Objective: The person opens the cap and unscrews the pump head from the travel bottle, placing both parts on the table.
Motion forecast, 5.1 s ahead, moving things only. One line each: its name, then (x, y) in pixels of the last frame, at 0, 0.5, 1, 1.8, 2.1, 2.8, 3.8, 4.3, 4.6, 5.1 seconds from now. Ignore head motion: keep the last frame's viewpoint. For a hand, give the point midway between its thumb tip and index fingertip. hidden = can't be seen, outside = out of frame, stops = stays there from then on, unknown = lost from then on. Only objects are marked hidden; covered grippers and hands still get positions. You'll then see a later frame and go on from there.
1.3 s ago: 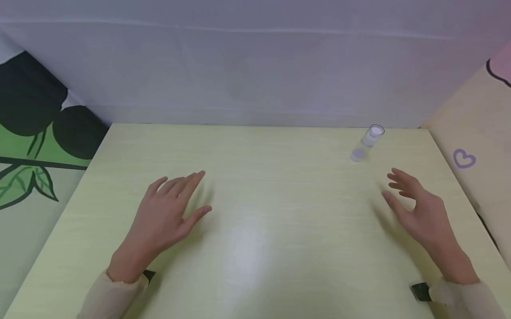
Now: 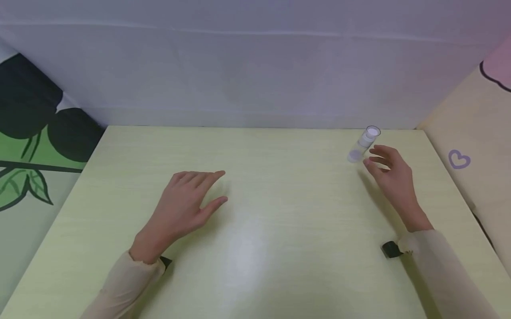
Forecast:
clear travel bottle: (359, 151) (359, 151) (358, 153) (346, 168) (339, 171) (322, 184) (306, 200) stops
white pump head: (369, 136) (369, 136) (368, 139) (342, 154) (331, 157) (306, 172) (285, 195) stops
clear plastic cap: (371, 134) (371, 134) (369, 136) (341, 150) (330, 154) (303, 169) (280, 194) stops
left hand: (218, 185) (224, 185) (231, 184) (244, 182) (251, 181) (260, 181) (282, 197) stops
right hand: (361, 154) (356, 149) (353, 151) (337, 163) (328, 167) (309, 183) (291, 200) stops

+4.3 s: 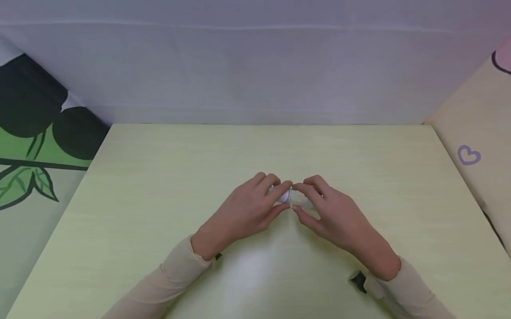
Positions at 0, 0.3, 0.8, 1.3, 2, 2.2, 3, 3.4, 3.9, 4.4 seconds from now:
clear travel bottle: (302, 199) (302, 199) (302, 197) (303, 198) (304, 199) (304, 198) (304, 199) (309, 194) stops
clear plastic cap: (279, 195) (277, 193) (276, 192) (275, 194) (276, 196) (276, 194) (275, 197) (272, 194) (268, 193) (268, 191)

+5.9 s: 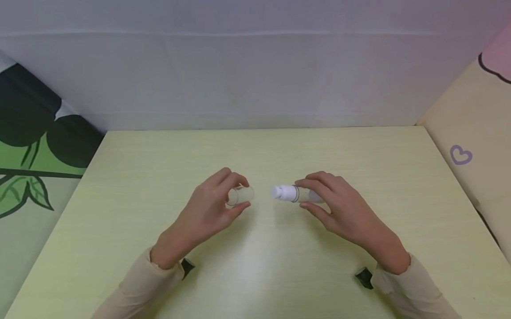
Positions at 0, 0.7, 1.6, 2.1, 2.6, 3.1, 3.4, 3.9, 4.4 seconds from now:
clear travel bottle: (307, 195) (306, 196) (306, 196) (305, 197) (305, 197) (305, 198) (304, 198) (300, 200) (296, 206)
white pump head: (284, 192) (284, 194) (283, 195) (282, 195) (282, 194) (281, 191) (280, 191) (277, 194) (271, 201)
clear plastic cap: (240, 196) (234, 187) (230, 189) (229, 190) stops
left hand: (241, 197) (232, 194) (227, 195) (226, 198) (226, 197) (227, 187) (228, 183) (242, 193) (260, 209)
right hand: (292, 196) (291, 198) (289, 198) (290, 198) (289, 198) (288, 199) (287, 200) (283, 203) (277, 207)

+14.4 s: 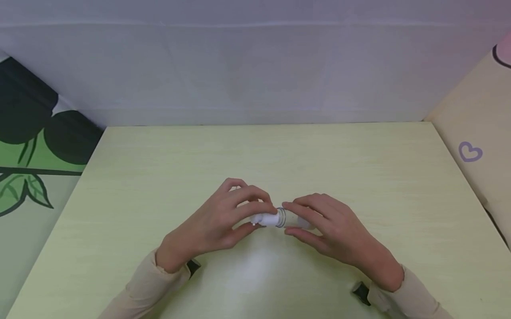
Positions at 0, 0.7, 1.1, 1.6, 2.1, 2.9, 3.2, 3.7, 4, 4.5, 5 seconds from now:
clear travel bottle: (295, 219) (295, 219) (295, 217) (301, 216) (305, 220) (307, 222) (306, 222) (305, 224) (305, 223) (306, 220) (306, 210)
white pump head: (266, 218) (262, 216) (259, 213) (260, 201) (262, 193) (269, 195) (268, 196) (266, 198) stops
left hand: (260, 217) (260, 218) (259, 214) (259, 201) (258, 195) (260, 197) (257, 198) (255, 199) (255, 199) (253, 197) (240, 204)
right hand: (278, 219) (277, 218) (279, 217) (286, 216) (290, 220) (291, 221) (290, 222) (290, 223) (290, 223) (291, 219) (294, 211)

